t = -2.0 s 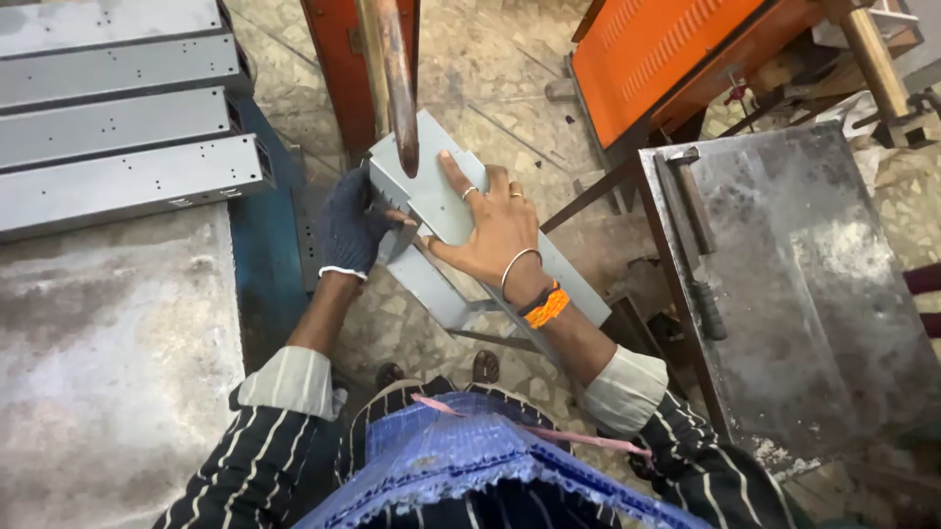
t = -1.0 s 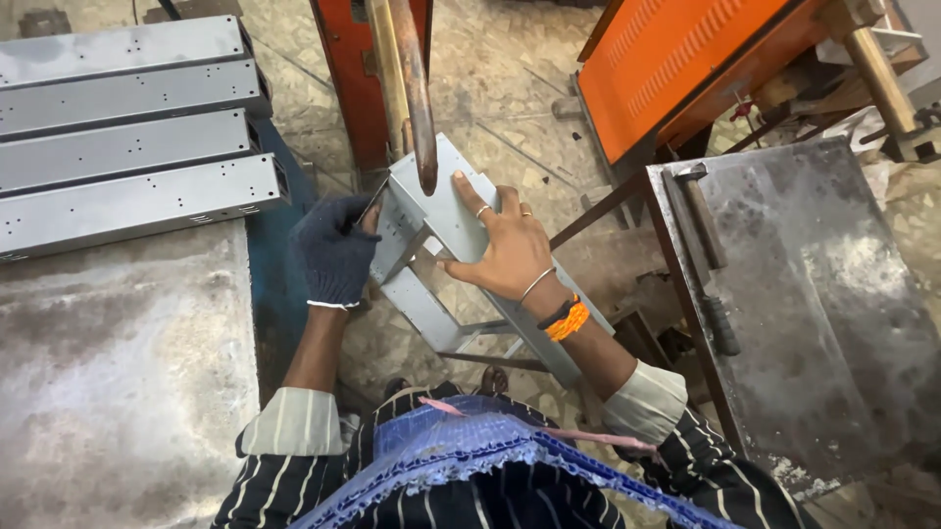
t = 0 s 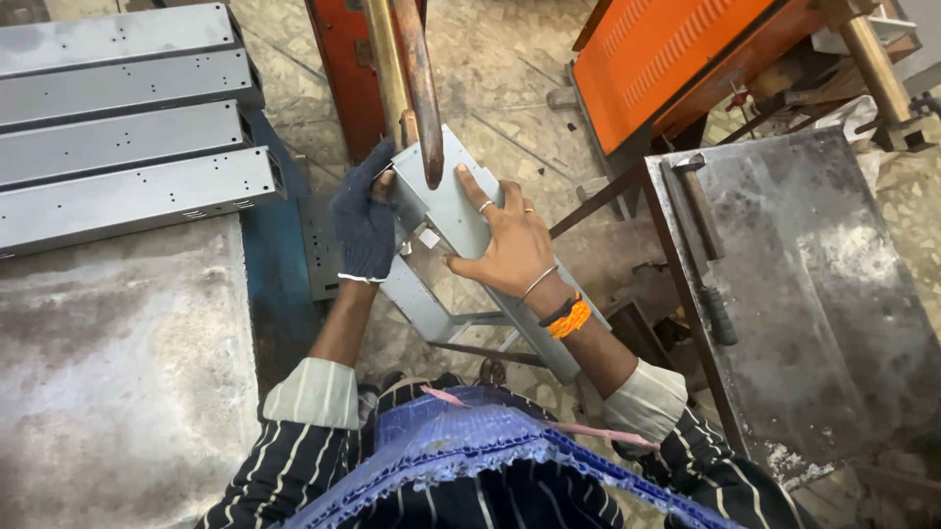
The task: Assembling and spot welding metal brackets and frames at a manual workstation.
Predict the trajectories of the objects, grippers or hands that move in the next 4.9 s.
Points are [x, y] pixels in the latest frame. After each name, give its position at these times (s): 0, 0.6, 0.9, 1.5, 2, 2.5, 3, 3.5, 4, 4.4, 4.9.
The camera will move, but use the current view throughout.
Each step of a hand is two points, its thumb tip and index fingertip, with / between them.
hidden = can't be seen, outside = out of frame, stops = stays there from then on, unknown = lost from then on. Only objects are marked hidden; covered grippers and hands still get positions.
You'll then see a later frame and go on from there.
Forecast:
gray sheet metal frame: [473, 257] [474, 261] [475, 263] [475, 262] [483, 261] [490, 265] [495, 268] stops
left hand: [388, 170]/[386, 146] [388, 166]/[394, 147] [399, 155]/[402, 138] [442, 225]/[394, 144] [427, 191]/[394, 153] [438, 190]/[396, 159] [435, 191]/[402, 163] [444, 201]/[404, 170] [417, 197]/[403, 165] [420, 197]/[404, 168] [438, 199]/[404, 166]
right hand: [448, 264]/[459, 166] [450, 265]/[457, 167] [452, 265]/[460, 168] [454, 260]/[459, 165] [447, 261]/[461, 165] [460, 265]/[457, 173] [466, 265]/[461, 177] stops

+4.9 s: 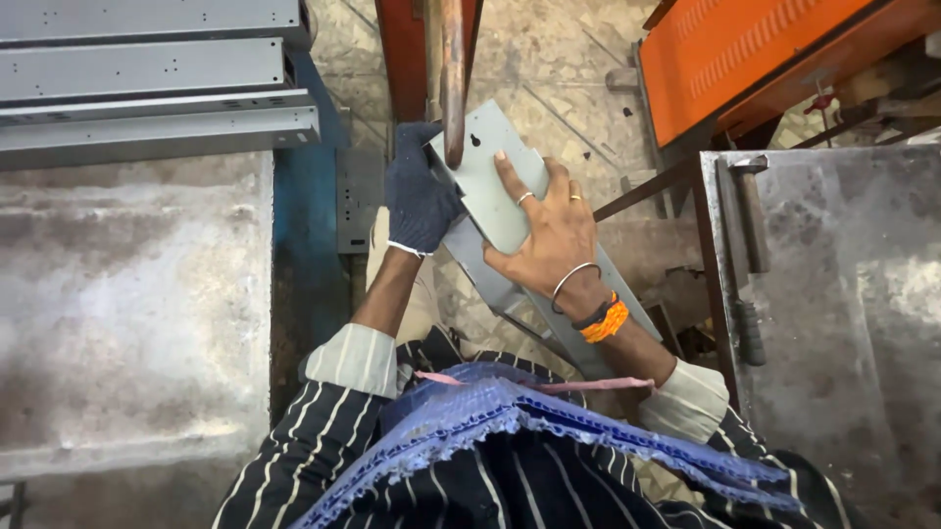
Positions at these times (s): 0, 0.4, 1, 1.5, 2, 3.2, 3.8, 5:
gray sheet metal frame: [520, 247] [519, 246] [515, 226] [526, 223] [562, 200] [550, 188] [532, 213] [514, 237]
left hand: [467, 170]/[435, 130] [460, 155]/[438, 129] [472, 151]/[428, 107] [478, 182]/[435, 110] [485, 190]/[433, 138] [489, 180]/[426, 120] [475, 179]/[430, 108] [459, 189]/[444, 113]
right hand: [489, 248]/[497, 152] [489, 250]/[498, 151] [478, 222]/[525, 106] [488, 225]/[519, 114] [525, 222]/[499, 139] [514, 213]/[498, 129] [492, 221]/[494, 127] [474, 234]/[537, 134]

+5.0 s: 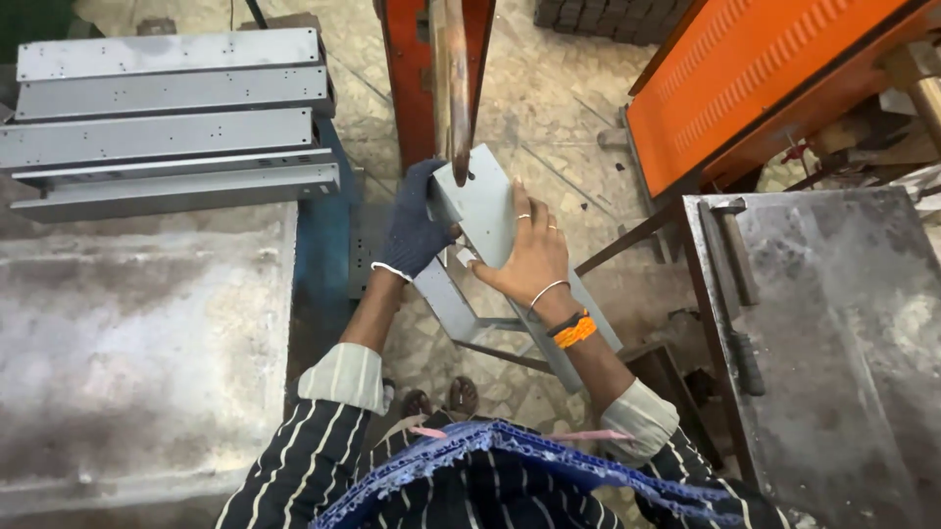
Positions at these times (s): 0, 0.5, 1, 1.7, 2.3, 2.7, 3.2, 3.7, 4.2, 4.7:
gray sheet metal frame: [507, 267] [511, 301] [523, 311] [547, 301] [556, 281] [477, 280] [411, 259] [445, 267] [445, 298] [397, 336]
small flat metal strip: hidden hidden [426, 262] [394, 233] [436, 209] [473, 234] [395, 195] [295, 145] [386, 212] [414, 227]
left hand: [457, 227]/[442, 163] [456, 258]/[427, 195] [413, 256]/[421, 232] [384, 240]/[391, 258] [425, 225]/[423, 241] [475, 230]/[473, 240] [511, 244]/[505, 235] [287, 174]/[291, 169] [372, 222]/[365, 240] [399, 238]/[408, 256]
right hand: [472, 266]/[522, 178] [473, 296]/[509, 202] [478, 312]/[507, 224] [571, 350]/[646, 221] [693, 330]/[731, 209] [670, 278]/[695, 214] [483, 288]/[494, 291] [504, 287]/[536, 291] [530, 310]/[559, 308] [490, 289]/[489, 263]

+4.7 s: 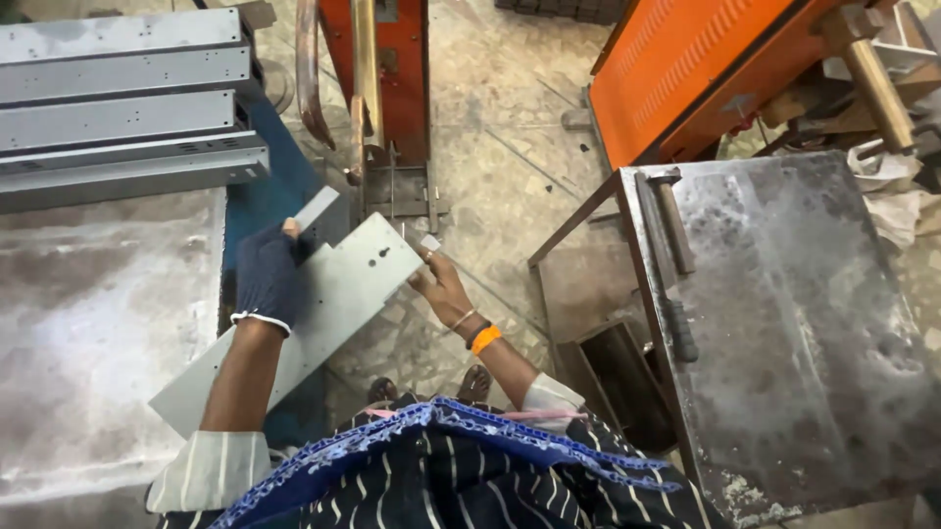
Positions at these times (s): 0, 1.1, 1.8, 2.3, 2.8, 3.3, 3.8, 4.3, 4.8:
gray sheet metal frame: [301, 323] [313, 240] [321, 242] [318, 243] [309, 241] [308, 228] [312, 231] stops
small flat metal strip: [313, 210] [286, 125] [303, 128] [303, 127] [304, 141] [341, 206] [404, 140] [398, 133] [387, 122]
left hand: [294, 221]/[309, 240] [265, 144]/[288, 159] [280, 135]/[296, 161] [278, 135]/[299, 158] [277, 151]/[298, 165] [317, 203]/[319, 176] [314, 173]/[305, 140] stops
right hand: [407, 274]/[412, 248] [350, 226]/[389, 121] [358, 221]/[388, 115] [363, 217]/[387, 134] [354, 225]/[386, 120] [345, 209]/[339, 201] [416, 152]/[409, 135] [401, 141]/[392, 120] [391, 119]/[376, 109]

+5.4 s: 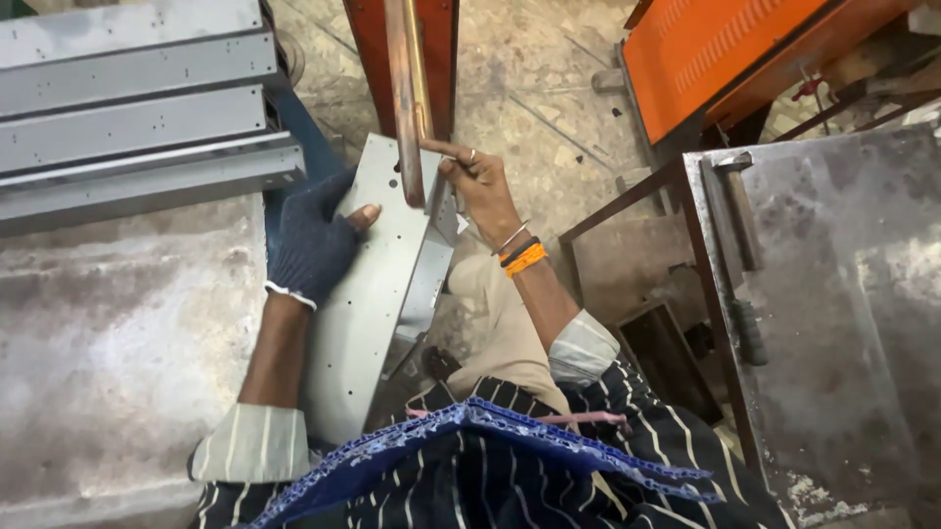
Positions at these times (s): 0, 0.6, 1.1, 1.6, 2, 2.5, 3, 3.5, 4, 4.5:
gray sheet metal frame: [375, 287] [364, 305] [366, 300] [374, 304] [372, 307] [368, 309] [361, 312] [364, 314] [375, 289] [368, 284]
small flat metal strip: [447, 160] [448, 186] [444, 188] [448, 195] [451, 203] hidden hidden hidden hidden hidden
left hand: [374, 209]/[360, 174] [374, 233]/[363, 191] [373, 234]/[360, 192] [378, 242]/[359, 202] [377, 243]/[365, 204] [378, 243]/[366, 198] [376, 242]/[364, 197] [374, 247]/[366, 202] [375, 202]/[367, 175] [377, 195]/[365, 170]
right hand: [436, 165]/[423, 148] [439, 190]/[430, 172] [436, 197]/[429, 175] [441, 206]/[432, 182] [447, 200]/[438, 187] [417, 274]/[438, 193] [414, 252]/[439, 191] [414, 254]/[444, 192] [430, 217]/[449, 155] [448, 212]/[453, 156]

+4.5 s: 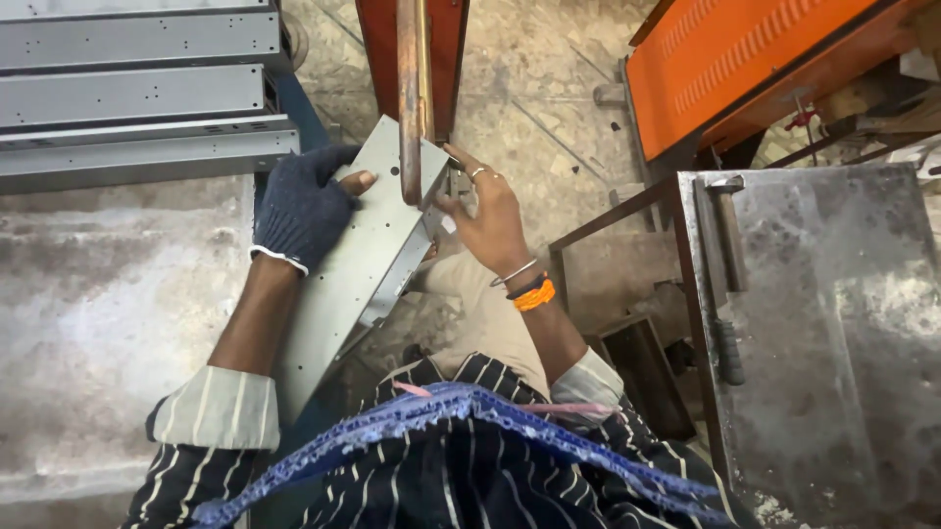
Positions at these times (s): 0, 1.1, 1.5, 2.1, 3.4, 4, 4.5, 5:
gray sheet metal frame: [353, 264] [361, 314] [422, 332] [536, 305] [545, 278] [533, 277] [520, 276] [516, 276]
small flat metal strip: hidden [492, 175] [457, 244] [519, 194] [525, 160] [510, 163] [494, 167] [487, 172]
hammer: [729, 234] [729, 234] [729, 234] [699, 195] [645, 295] [645, 288] [623, 284] [616, 284]
left hand: [369, 176]/[360, 150] [351, 228]/[355, 215] [466, 253]/[448, 218] [534, 211]/[530, 227] [535, 175]/[532, 194] [523, 181]/[517, 202] [506, 185]/[510, 195] [497, 187]/[497, 211]
right hand: [440, 200]/[450, 144] [522, 196]/[515, 192] [489, 238]/[493, 234] [691, 213]/[708, 206] [624, 268]/[604, 272] [618, 265]/[597, 273] [590, 267]/[577, 258] [591, 264]/[569, 269]

